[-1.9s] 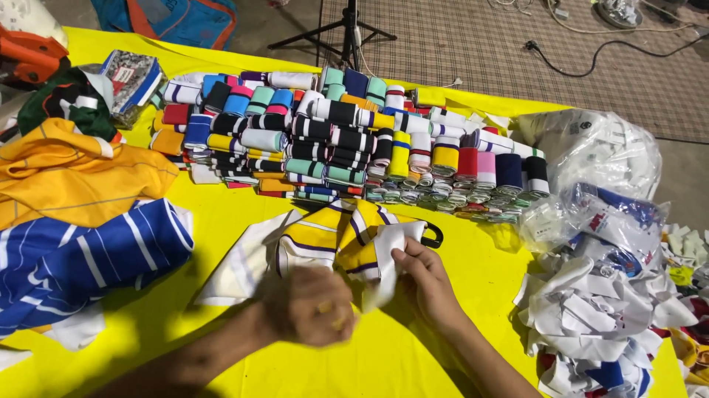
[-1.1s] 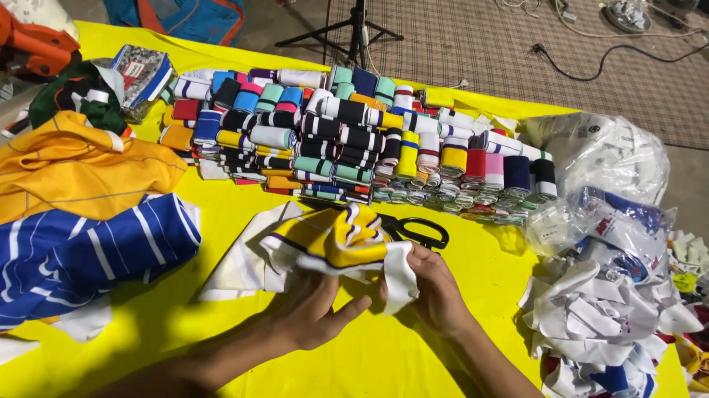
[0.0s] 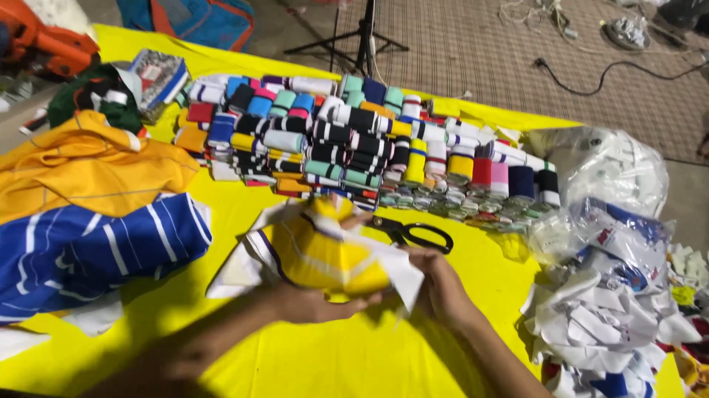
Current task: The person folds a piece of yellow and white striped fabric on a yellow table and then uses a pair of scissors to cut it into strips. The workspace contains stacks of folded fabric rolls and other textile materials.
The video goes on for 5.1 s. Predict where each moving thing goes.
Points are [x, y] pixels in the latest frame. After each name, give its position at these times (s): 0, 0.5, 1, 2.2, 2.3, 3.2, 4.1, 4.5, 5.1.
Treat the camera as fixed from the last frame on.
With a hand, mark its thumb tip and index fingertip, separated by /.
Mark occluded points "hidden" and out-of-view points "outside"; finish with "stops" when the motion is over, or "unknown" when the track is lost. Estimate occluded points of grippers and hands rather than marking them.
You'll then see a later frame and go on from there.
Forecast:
yellow and white striped fabric: [319, 252] [310, 246] [312, 247] [310, 248] [296, 248] [309, 274] [298, 277] stops
left hand: [365, 309]/[385, 285] [355, 274]/[354, 244] [358, 273]/[362, 254] [388, 364]/[407, 366] [392, 355]/[403, 269] [362, 270]/[354, 251] [363, 274]/[373, 258] [350, 263]/[360, 250] [345, 269]/[357, 241]
right hand: [411, 261]/[385, 263] [409, 253]/[398, 268] [405, 245]/[399, 259] [398, 264]/[405, 263] [383, 301]/[379, 294] [381, 264]/[386, 236] [365, 273]/[374, 270] [396, 261]/[397, 259] [423, 276]/[423, 251]

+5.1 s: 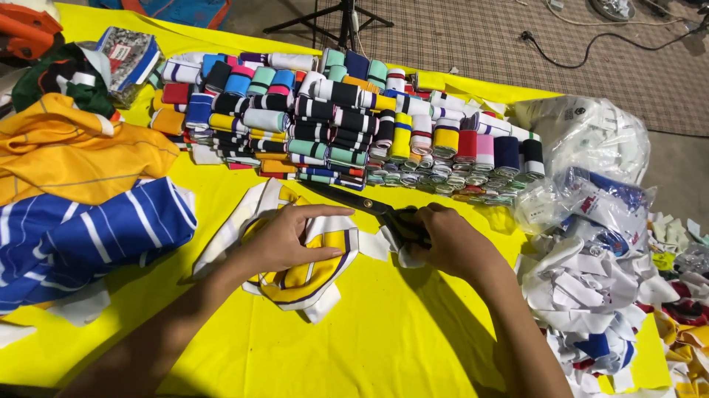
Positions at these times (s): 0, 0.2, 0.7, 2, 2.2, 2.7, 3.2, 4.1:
yellow and white striped fabric: [290, 254] [284, 258] [277, 264] [278, 258] [282, 257] [286, 253] stops
large black tailor scissors: [384, 213] [385, 221] [376, 225] [392, 247] [387, 246] [380, 237] stops
left hand: [338, 247]/[349, 219] [338, 250]/[349, 215] [324, 253]/[337, 246] [315, 237]/[332, 211] [325, 244]/[342, 216] [336, 244]/[354, 217] stops
right hand: [416, 251]/[416, 227] [415, 264]/[421, 236] [409, 259]/[403, 248] [444, 278]/[451, 286] [440, 278]/[448, 286] [433, 280]/[446, 287] [426, 275]/[440, 282] [424, 274]/[443, 281]

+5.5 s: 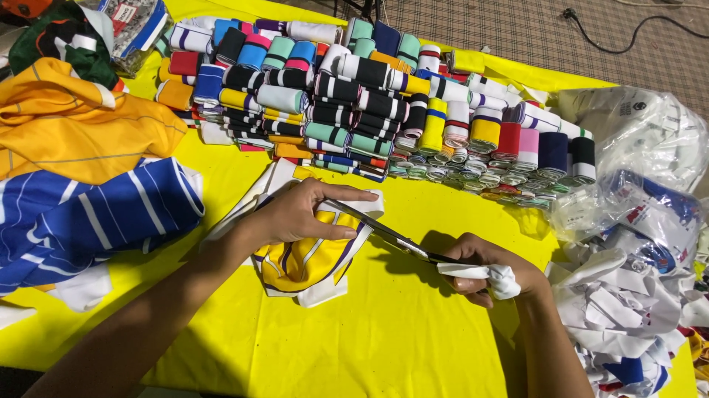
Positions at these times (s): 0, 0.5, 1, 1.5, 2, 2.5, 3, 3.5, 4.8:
left hand: [353, 240]/[372, 197] [354, 238]/[373, 195] [353, 236]/[373, 191] [354, 237]/[372, 192] [351, 241]/[374, 196] [348, 249]/[376, 207] [345, 254]/[377, 214] stops

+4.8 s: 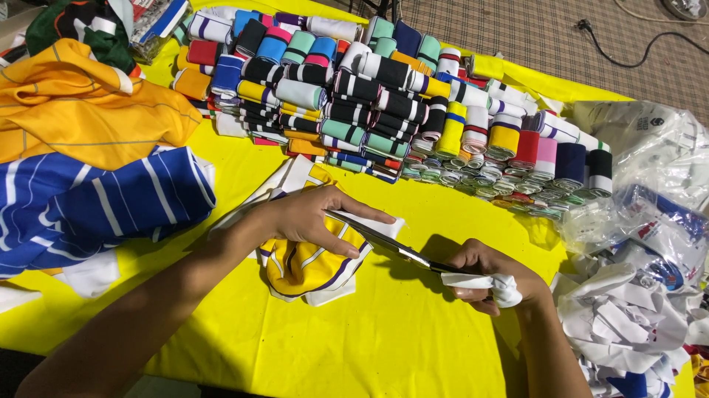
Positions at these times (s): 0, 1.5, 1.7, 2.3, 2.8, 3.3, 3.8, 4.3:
yellow and white striped fabric: [310, 249] [308, 237] [297, 229] [306, 255] [303, 223] [305, 216] [318, 210] [321, 193]
large black tailor scissors: [417, 258] [398, 207] [396, 217] [423, 218] [421, 207] [438, 210] [418, 220] [409, 255]
left hand: [359, 258]/[393, 217] [358, 260]/[375, 205] [372, 296]/[352, 297] [366, 321]/[351, 240] [379, 259]/[403, 232] [390, 269]/[398, 259] [352, 217]/[354, 189] [325, 191]/[332, 150]
right hand: [453, 294]/[472, 301] [381, 269]/[395, 265] [381, 269]/[402, 271] [390, 274]/[399, 276] [393, 266]/[403, 264] [402, 261]/[409, 272] [419, 271]/[418, 273] [461, 313]/[444, 310]

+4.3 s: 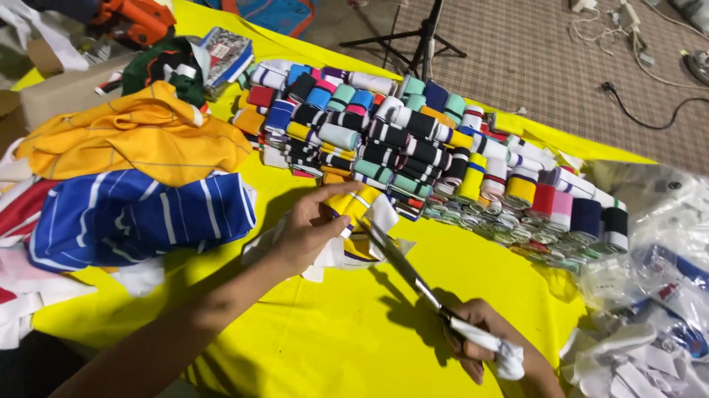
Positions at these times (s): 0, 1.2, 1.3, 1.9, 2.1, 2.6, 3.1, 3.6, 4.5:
yellow and white striped fabric: [346, 221] [348, 215] [350, 216] [362, 219] stops
large black tailor scissors: [421, 287] [414, 271] [415, 270] [413, 278] stops
left hand: [350, 220]/[359, 185] [362, 196]/[379, 156] [365, 203]/[381, 163] [363, 221]/[385, 170] [363, 222]/[385, 172] [362, 222]/[383, 167] [363, 221]/[383, 165] [363, 222]/[382, 166] [369, 228]/[382, 155]
right hand: [467, 347]/[451, 345] [441, 319]/[417, 324] [443, 317]/[420, 321] [418, 322]/[431, 328] [421, 323]/[433, 329] stops

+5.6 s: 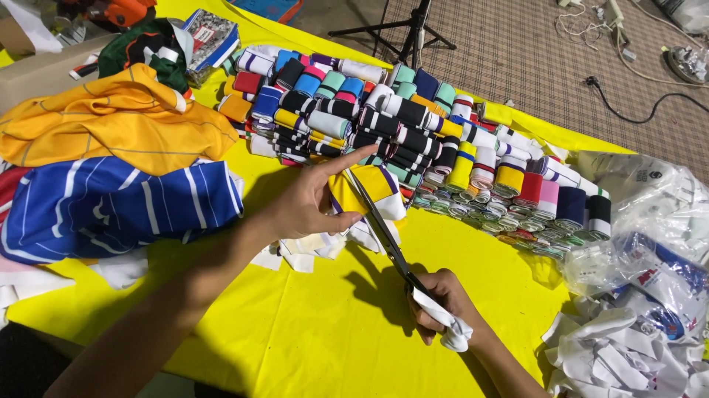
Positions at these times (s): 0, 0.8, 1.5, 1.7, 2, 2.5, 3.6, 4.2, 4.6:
large black tailor scissors: [400, 265] [398, 264] [399, 263] [399, 262] [402, 256] [385, 249] stops
left hand: [359, 218]/[372, 146] [362, 219]/[370, 142] [364, 218]/[372, 142] [362, 215]/[369, 139] [362, 188]/[350, 132] [353, 171]/[338, 136] [358, 186]/[347, 143] [368, 203]/[356, 148] [370, 206]/[354, 149]
right hand: [414, 315]/[419, 320] [410, 310]/[419, 315] [407, 300]/[413, 314] [410, 302]/[416, 313] [409, 296]/[415, 308] [393, 291]/[394, 310] [399, 301]/[386, 311] stops

